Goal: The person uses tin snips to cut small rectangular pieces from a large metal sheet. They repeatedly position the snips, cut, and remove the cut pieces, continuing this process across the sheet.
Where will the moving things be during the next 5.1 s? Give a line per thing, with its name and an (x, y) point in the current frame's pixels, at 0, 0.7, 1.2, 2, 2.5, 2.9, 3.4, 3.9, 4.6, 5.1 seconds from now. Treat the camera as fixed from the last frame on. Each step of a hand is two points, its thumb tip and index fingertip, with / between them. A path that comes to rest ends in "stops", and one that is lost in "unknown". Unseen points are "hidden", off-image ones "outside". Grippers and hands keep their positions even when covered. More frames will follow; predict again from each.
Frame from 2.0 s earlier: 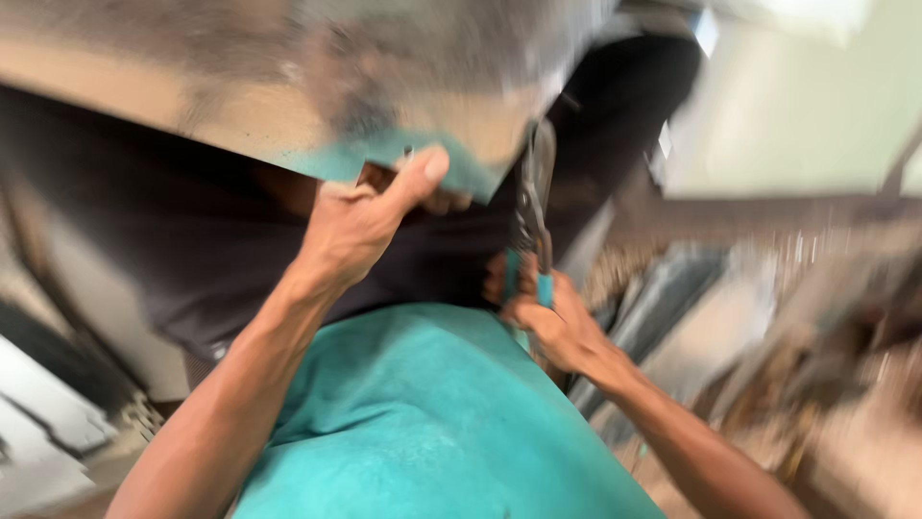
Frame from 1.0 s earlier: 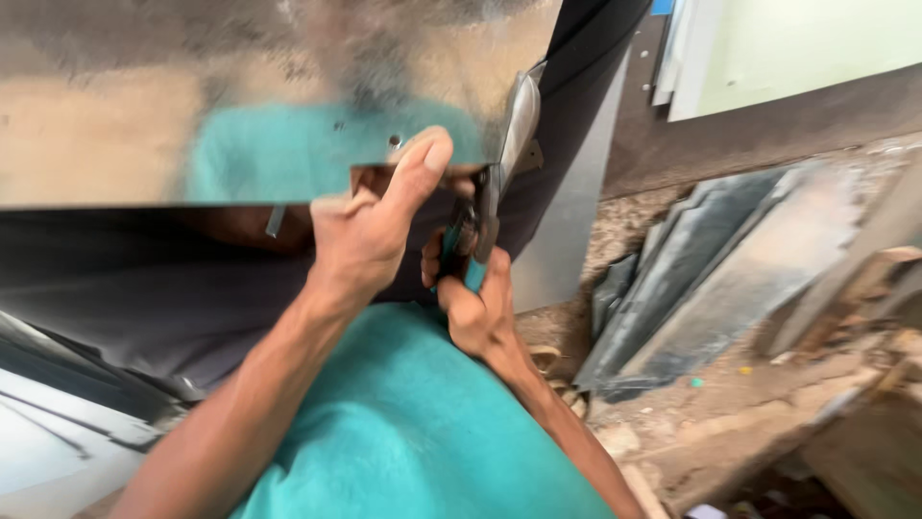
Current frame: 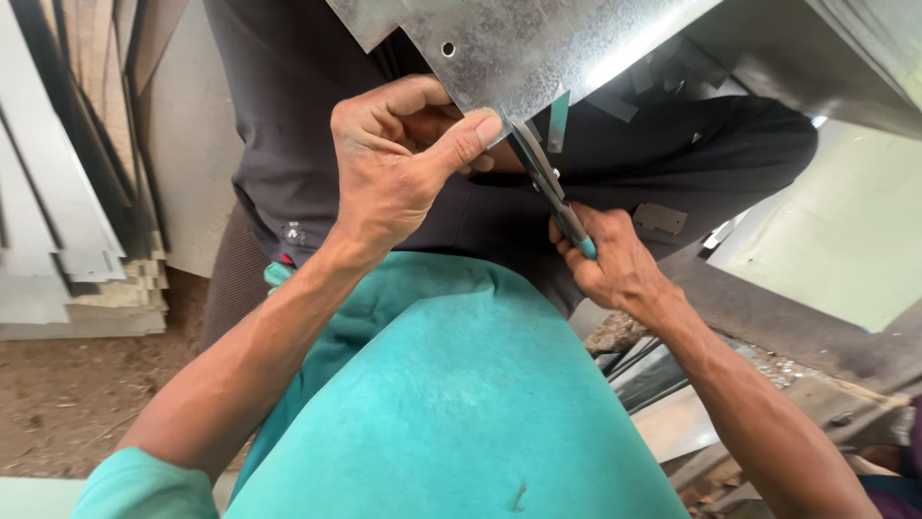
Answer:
large galvanized metal sheet: (519, 36) outside outside outside (792, 4) (777, 21) (716, 4) (757, 12) (747, 43) (733, 45)
tin snips with teal handles: (547, 185) (550, 283) stops
small dark rectangular template: (660, 219) (660, 219) (660, 219) hidden hidden hidden (803, 248) (834, 239) (766, 249) (785, 206)
left hand: (489, 120)/(476, 127) outside (632, 301)/(651, 288) outside/(800, 44) (533, 37)/(521, 69) (681, 197)/(742, 148) (679, 121)/(799, 142) (716, 138)/(803, 153) (736, 143)/(821, 155) (734, 148)/(818, 148)
right hand: (578, 251)/(560, 239) (584, 303)/(590, 284) (504, 216)/(509, 199) (711, 346)/(709, 339) (823, 317)/(805, 335) (650, 250)/(678, 229) (793, 258)/(816, 253) (811, 230)/(821, 227) (741, 271)/(752, 264) (785, 212)/(796, 199)

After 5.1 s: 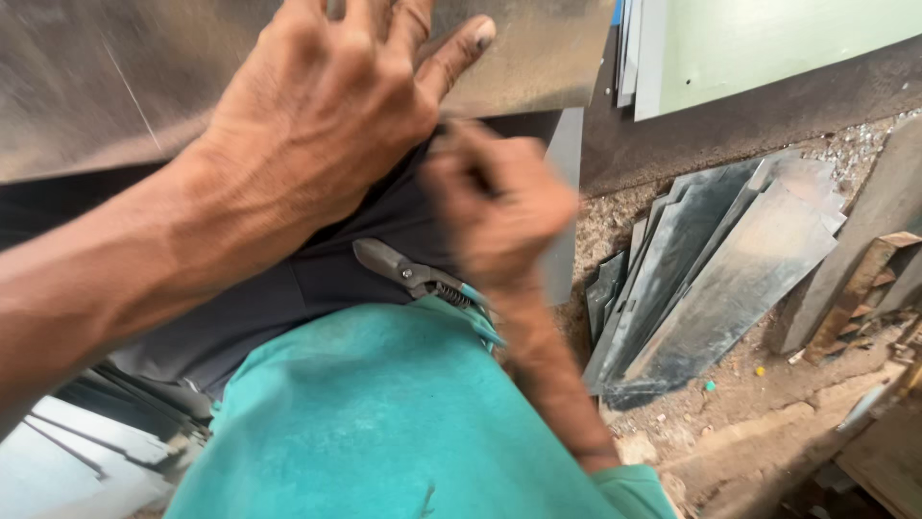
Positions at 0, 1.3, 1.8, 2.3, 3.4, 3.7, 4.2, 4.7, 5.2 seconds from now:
large galvanized metal sheet: (202, 61) (135, 200) (186, 166) (183, 181) (285, 116) (281, 110) (272, 91) (203, 44) (242, 20)
tin snips with teal handles: (421, 278) (466, 246) (339, 239) (361, 219) (461, 216) (462, 195) (469, 171) (509, 161) (473, 161)
small dark rectangular template: (442, 133) (482, 166) stops
left hand: (402, 80)/(481, 11) (159, 286)/(138, 256) (254, 280)/(283, 255) (234, 281)/(241, 258) (393, 158)/(396, 134) (396, 154)/(402, 138) (408, 171)/(412, 150) (336, 130)/(347, 116) (483, 79)/(484, 63)
right hand: (449, 137)/(468, 104) (535, 269)/(520, 258) (474, 290)/(441, 242) (489, 245)/(483, 237) (441, 300)/(425, 269) (439, 284)/(428, 264) (438, 240)/(432, 212) (490, 255)/(465, 207) (424, 246)/(406, 207)

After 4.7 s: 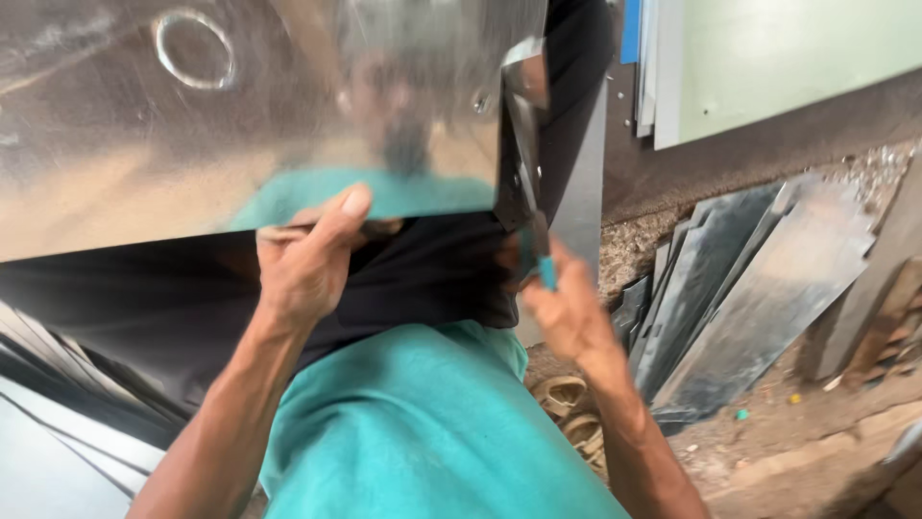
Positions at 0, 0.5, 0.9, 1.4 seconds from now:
large galvanized metal sheet: (259, 112) (295, 93) (290, 101) (249, 223)
tin snips with teal handles: (529, 202) (496, 200) (502, 194) (495, 255)
left hand: (371, 181)/(381, 167) (504, 131)/(504, 115) (508, 127)/(510, 116) (271, 303)/(253, 271)
right hand: (513, 289)/(487, 243) (449, 281)/(432, 245) (449, 283)/(434, 262) (553, 329)/(509, 291)

